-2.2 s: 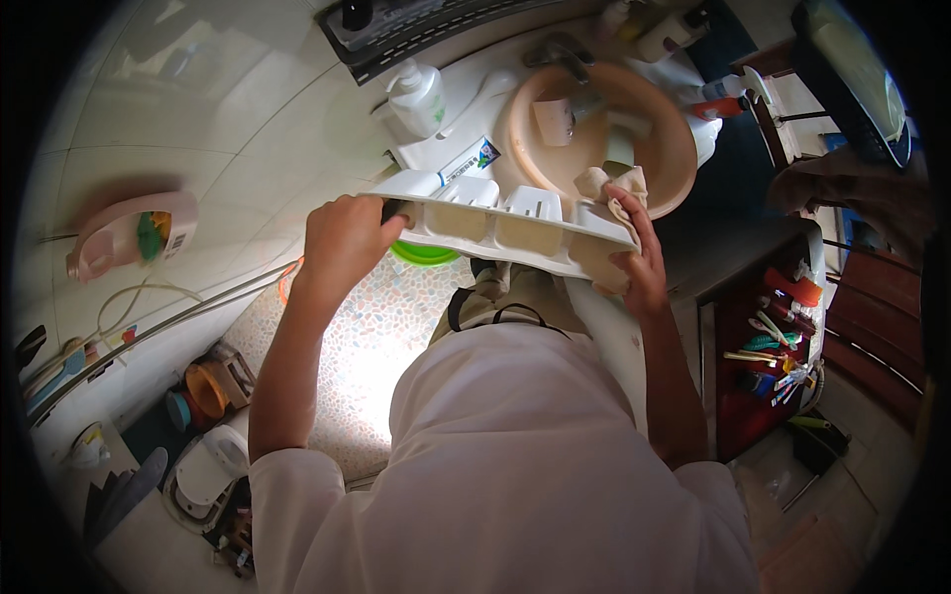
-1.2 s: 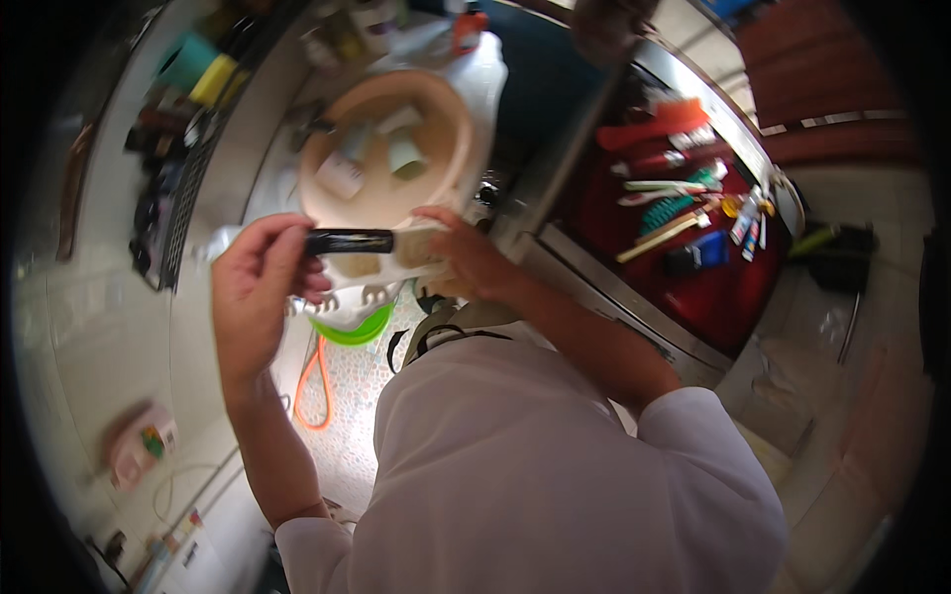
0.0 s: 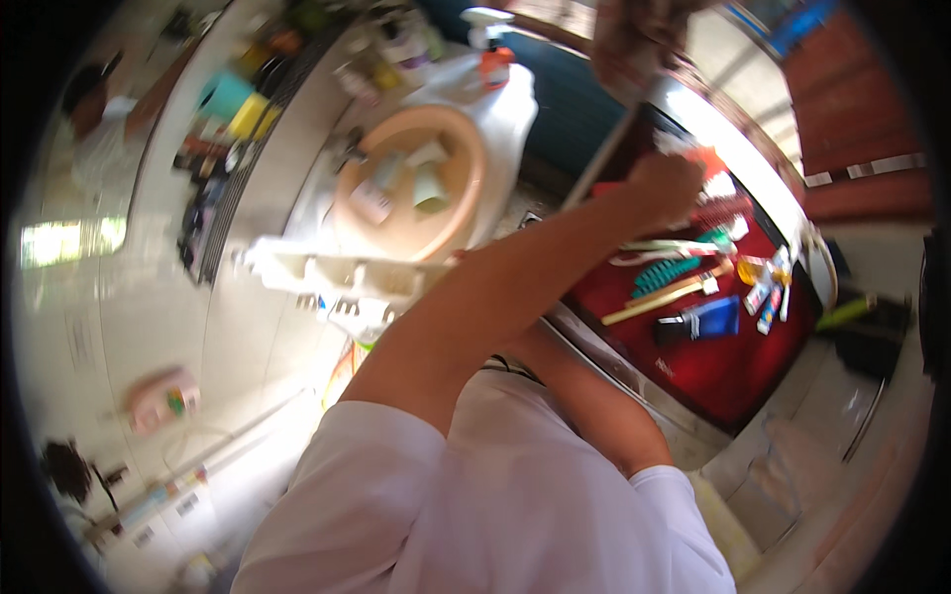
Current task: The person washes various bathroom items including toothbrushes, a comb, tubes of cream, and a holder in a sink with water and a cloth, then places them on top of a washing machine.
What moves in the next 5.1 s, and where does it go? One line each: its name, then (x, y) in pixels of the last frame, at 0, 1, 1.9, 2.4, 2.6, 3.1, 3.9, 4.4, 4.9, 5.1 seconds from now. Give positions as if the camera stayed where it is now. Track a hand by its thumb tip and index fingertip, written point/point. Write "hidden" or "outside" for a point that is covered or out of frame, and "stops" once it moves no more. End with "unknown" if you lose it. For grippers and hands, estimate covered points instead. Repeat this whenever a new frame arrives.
white plastic toothbrush holder: (354, 282) (299, 333) (362, 250) (326, 255) (312, 260) (307, 320) (355, 274) (340, 273) stops
beige cloth: (436, 275) (350, 289) (431, 208) (445, 209) (405, 186) (419, 209) hidden hidden hidden hidden
pale pink cup: (371, 202) (371, 202) (371, 202) (371, 202) (371, 202) (371, 202) (371, 202) (392, 207) (413, 212) (411, 206)
left hand: (685, 204)/(682, 187) (283, 324)/(299, 288) (366, 259)/(368, 248) (319, 273)/(340, 258) (333, 272)/(324, 266) (323, 328)/(311, 323) (351, 272)/(355, 278) (391, 211)/(375, 204) (388, 188)/(420, 184) (403, 193)/(429, 192)
right hand: (455, 306)/(442, 275) (383, 321)/(358, 302) (442, 226)/(435, 216) (447, 218)/(444, 213) (410, 197)/(406, 187) (425, 210)/(414, 203) (410, 213)/(416, 200) (418, 196)/(432, 199) (404, 174)/(407, 164) (400, 220)/(392, 207)

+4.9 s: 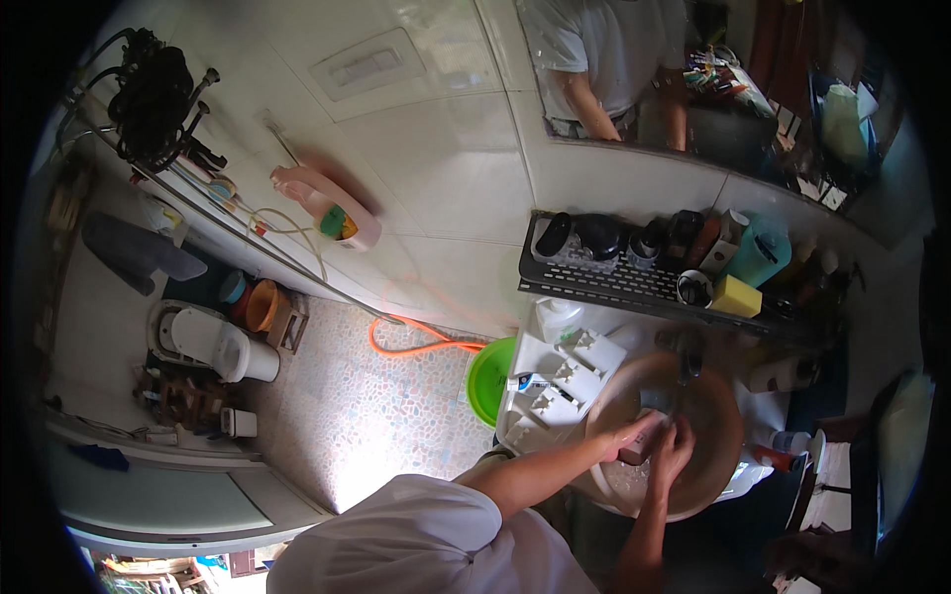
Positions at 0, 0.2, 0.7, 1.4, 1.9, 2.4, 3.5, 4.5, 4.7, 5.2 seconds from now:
pale pink cup: (639, 441) (640, 425) hidden hidden hidden (618, 436) stops
left hand: (657, 412)/(662, 427) (651, 418)/(653, 428) (662, 446)/(661, 440) (376, 90)/(361, 73) (346, 78)/(354, 62) (553, 423)/(539, 378) (543, 388)/(552, 391) (549, 400)/(559, 400) (548, 387)/(558, 395) (542, 391)/(549, 376)
right hand: (674, 425)/(681, 417) (630, 438)/(639, 421) (656, 417)/(652, 425) (642, 442)/(655, 433) (650, 450)/(662, 447) (629, 416)/(631, 418) (635, 417)/(639, 415) (637, 417)/(638, 417) (641, 416)/(639, 418) (646, 417)/(642, 423)

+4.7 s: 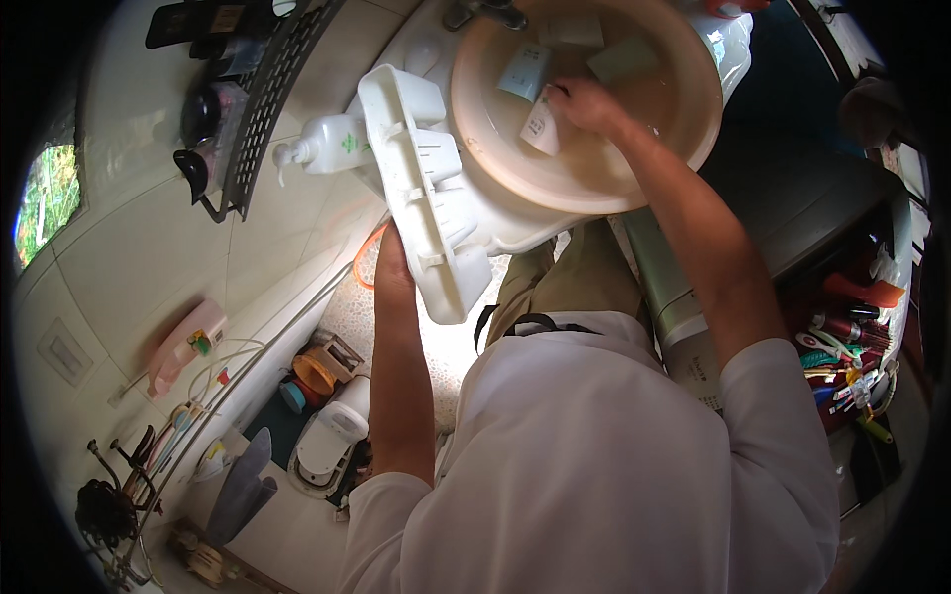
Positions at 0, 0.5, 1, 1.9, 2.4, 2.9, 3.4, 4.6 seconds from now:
white plastic toothbrush holder: (422, 189) (435, 174) (464, 165) (432, 165) stops
beige cloth: (554, 92) (557, 89) hidden hidden (596, 123) (579, 130) (581, 121) (524, 101)
pale pink cup: (541, 128) (541, 128) (541, 128) (544, 117) (583, 96) (554, 118) (547, 135) (512, 120)
left hand: (405, 199)/(433, 184) (430, 192)/(425, 172) (434, 174)/(420, 164) (577, 132)/(548, 94) (589, 119)/(574, 77) (554, 103)/(539, 100) (536, 109)/(532, 108) (502, 107)/(531, 104)
right hand: (545, 91)/(551, 94) (549, 87)/(561, 93) (556, 117)/(562, 99) (570, 91)/(579, 88) (580, 72)/(561, 76) (552, 92)/(546, 110) (530, 99)/(540, 109) (531, 114)/(527, 110)

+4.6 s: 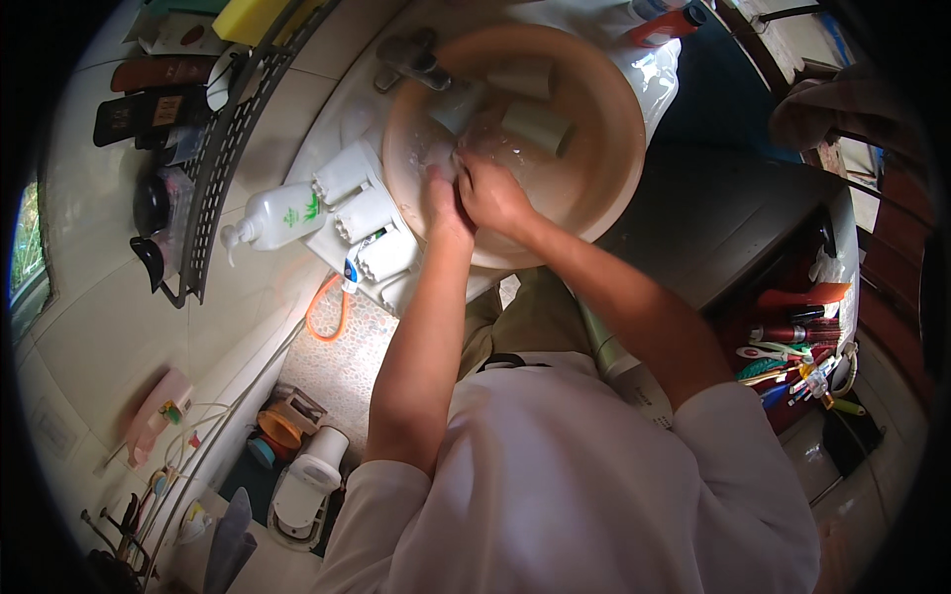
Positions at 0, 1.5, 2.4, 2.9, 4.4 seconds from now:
beige cloth: (459, 156) (488, 124) (460, 133) (458, 146) (486, 158)
pale pink cup: (450, 171) (470, 153) (481, 177) (488, 192) (447, 172)
left hand: (439, 160)/(468, 153) (460, 150)/(477, 151) (468, 151)/(494, 155) (479, 160)/(496, 169) (426, 159)/(447, 148)
right hand: (466, 169)/(463, 164) (480, 116)/(465, 129) (467, 156)/(474, 154) (479, 142)/(475, 130) (487, 155)/(490, 137)

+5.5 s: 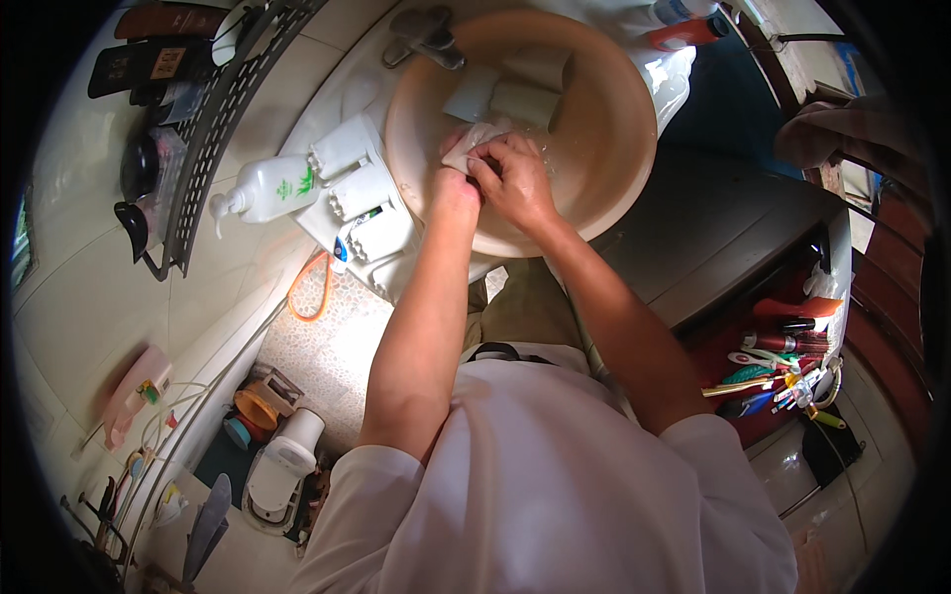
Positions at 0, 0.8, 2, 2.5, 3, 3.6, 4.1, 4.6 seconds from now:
beige cloth: (470, 146) (469, 142) (524, 110) (504, 146) (497, 144) (495, 137) (489, 124) (506, 130)
pale pink cup: (464, 160) hidden (506, 165) (474, 169) (486, 169) (463, 136) (470, 155) (473, 151)
left hand: (460, 126)/(485, 122) (455, 131)/(471, 127) (514, 199)/(497, 141) (464, 195)/(463, 137) (489, 188)/(483, 136) (454, 103)/(453, 95) (451, 124)/(467, 132) (451, 125)/(467, 143)
right hand: (481, 151)/(484, 143) (469, 125)/(470, 119) (519, 83)/(510, 87) (499, 152)/(495, 136) (497, 149)/(495, 168) (483, 99)/(443, 122) (474, 143)/(461, 149) (476, 196)/(477, 174)

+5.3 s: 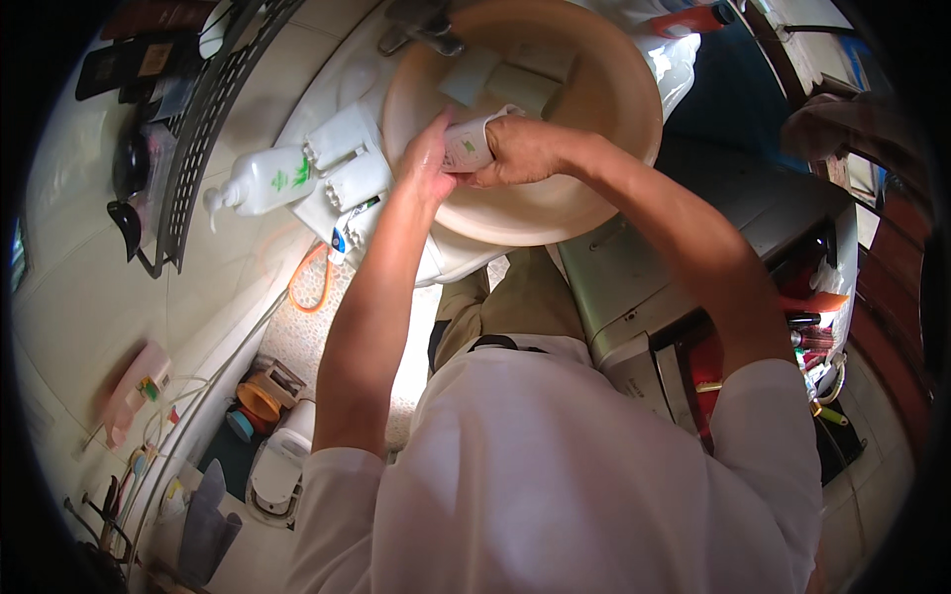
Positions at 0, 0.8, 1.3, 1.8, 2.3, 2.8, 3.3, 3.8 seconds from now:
beige cloth: (507, 114) (554, 136) (489, 80) (434, 86) (479, 82) (481, 66) (483, 79) (467, 88)
pale pink cup: (468, 146) (519, 143) (489, 160) hidden hidden hidden hidden hidden
light blue cup: (468, 76) (468, 76) (479, 98) (489, 120) (499, 142) (489, 132) (476, 146) (475, 152)
left hand: (449, 107)/(464, 118) (489, 108)/(479, 132) (494, 99)/(477, 79) (449, 93)/(470, 90) (475, 120)/(498, 120) (467, 111)/(489, 110) (449, 114)/(476, 111) (452, 112)/(482, 119)
right hand: (471, 185)/(467, 166) (557, 141)/(560, 137) (505, 93)/(510, 81) (457, 107)/(461, 81) (498, 89)/(487, 68) (489, 81)/(486, 76) (486, 133)/(487, 102) (473, 103)/(464, 107)

